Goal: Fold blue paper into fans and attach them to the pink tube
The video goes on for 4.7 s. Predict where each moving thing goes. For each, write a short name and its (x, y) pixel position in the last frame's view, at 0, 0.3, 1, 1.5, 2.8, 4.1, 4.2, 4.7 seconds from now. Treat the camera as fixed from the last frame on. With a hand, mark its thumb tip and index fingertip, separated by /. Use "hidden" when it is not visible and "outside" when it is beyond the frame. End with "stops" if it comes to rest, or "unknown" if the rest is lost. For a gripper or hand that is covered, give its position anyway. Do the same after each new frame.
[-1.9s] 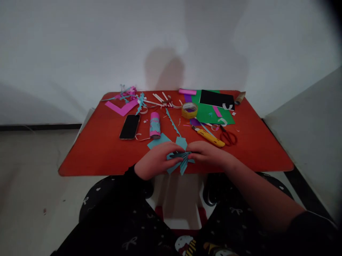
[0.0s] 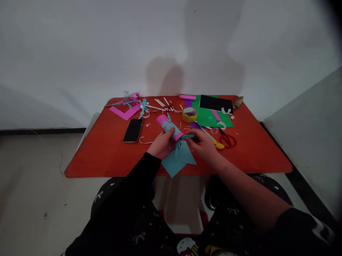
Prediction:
pleated blue paper fan: (181, 139) (181, 138) (178, 135) (183, 139) (185, 138) (184, 139) (184, 142) (191, 146)
pink tube with blue trim: (169, 128) (167, 127) (159, 126) (163, 129) (164, 130) stops
right hand: (186, 139)/(185, 136) (183, 144)/(188, 125) (176, 154)/(190, 124) (181, 146)/(183, 127) (187, 144)/(184, 132) (184, 147)/(184, 128) (188, 144)/(188, 125) (198, 146)/(189, 145)

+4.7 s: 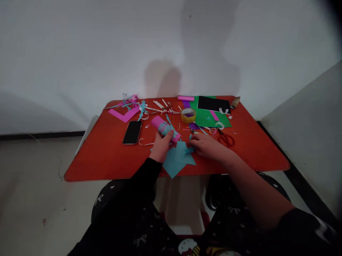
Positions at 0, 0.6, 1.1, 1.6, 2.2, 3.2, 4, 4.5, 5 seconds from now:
pleated blue paper fan: (191, 146) (192, 132) (184, 146) (185, 143) (187, 141) (193, 131) (191, 132) (190, 126) (190, 126)
pink tube with blue trim: (166, 129) (174, 132) (172, 129) stops
blue paper sheet: (184, 155) (184, 155) (184, 155) (184, 155) (184, 155) (184, 155) (182, 143) (187, 143) (191, 141)
left hand: (174, 130)/(168, 129) (177, 139)/(170, 128) (187, 153)/(188, 132) (185, 148)/(186, 140) (185, 143)/(186, 142) (188, 153)/(186, 135) (178, 140)/(175, 149) (181, 139)/(177, 130) (185, 143)/(182, 133)
right hand: (197, 146)/(189, 145) (198, 135)/(192, 134) (187, 146)/(187, 147) (188, 145)/(184, 139) (187, 141)/(190, 143) (195, 133)/(194, 129) (197, 140)/(191, 137) (192, 143)/(189, 137) (198, 140)/(196, 132)

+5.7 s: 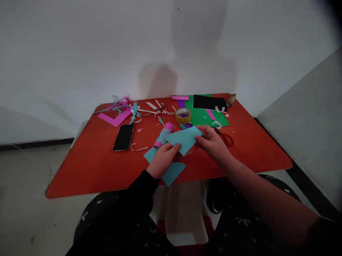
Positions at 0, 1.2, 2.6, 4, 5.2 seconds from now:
blue paper sheet: (184, 139) (175, 134) (176, 134) (184, 147) (184, 153)
left hand: (183, 144)/(181, 150) (179, 142)/(179, 149) (179, 143)/(176, 151) (183, 152)/(186, 145) (183, 153)/(182, 154)
right hand: (195, 137)/(196, 128) (184, 149)/(186, 148) (183, 147)/(188, 152) (184, 150)/(184, 159) (186, 152)/(183, 155)

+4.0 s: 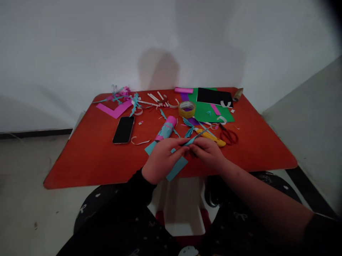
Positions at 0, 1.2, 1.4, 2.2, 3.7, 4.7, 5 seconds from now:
blue paper sheet: (188, 142) (187, 149) (187, 149) (182, 138) (185, 132) stops
left hand: (186, 148)/(189, 140) (186, 149)/(185, 149) (186, 150)/(184, 152) (188, 140)/(195, 144) (187, 143)/(189, 147) stops
right hand: (187, 146)/(187, 155) (189, 148)/(186, 151) (189, 150)/(189, 154) (192, 148)/(186, 149) (192, 142)/(198, 147) (190, 139)/(191, 146) (189, 142)/(189, 147)

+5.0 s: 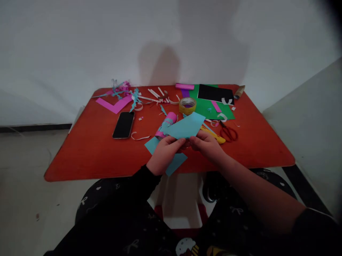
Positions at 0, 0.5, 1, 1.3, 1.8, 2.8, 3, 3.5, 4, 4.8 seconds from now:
left hand: (189, 138)/(188, 143) (191, 140)/(189, 145) (189, 137)/(186, 149) (189, 137)/(186, 149) (188, 139)/(185, 150) (186, 140)/(184, 152) (186, 140)/(183, 152) (186, 140)/(183, 151) (186, 140)/(182, 154) (172, 131)/(171, 133)
right hand: (189, 138)/(189, 143) (188, 140)/(190, 144) (187, 139)/(189, 145) (187, 139)/(189, 145) (187, 140)/(190, 145) (186, 141)/(193, 146) (186, 143)/(193, 146) (186, 145)/(189, 147) (186, 142)/(192, 147) (186, 138)/(187, 146)

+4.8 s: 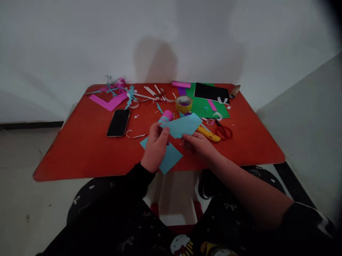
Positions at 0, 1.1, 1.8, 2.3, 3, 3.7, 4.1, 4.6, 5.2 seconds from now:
blue paper sheet: (182, 126) (184, 138) (184, 140) (183, 141) (185, 143) (185, 145) (182, 142) (184, 134) (181, 132)
left hand: (167, 129)/(166, 131) (180, 142)/(186, 136) (183, 143)/(185, 137) (184, 143)/(186, 139) (183, 143)/(184, 143) (183, 145)/(184, 145) (184, 144)/(185, 136) (183, 135)/(187, 138) (185, 139)/(186, 137)
right hand: (181, 136)/(182, 144) (182, 140)/(188, 152) (185, 144)/(184, 139) (184, 143)/(183, 141) (186, 142)/(187, 144) (185, 143)/(187, 146) (187, 140)/(187, 143) (192, 142)/(187, 144) (187, 140)/(185, 143)

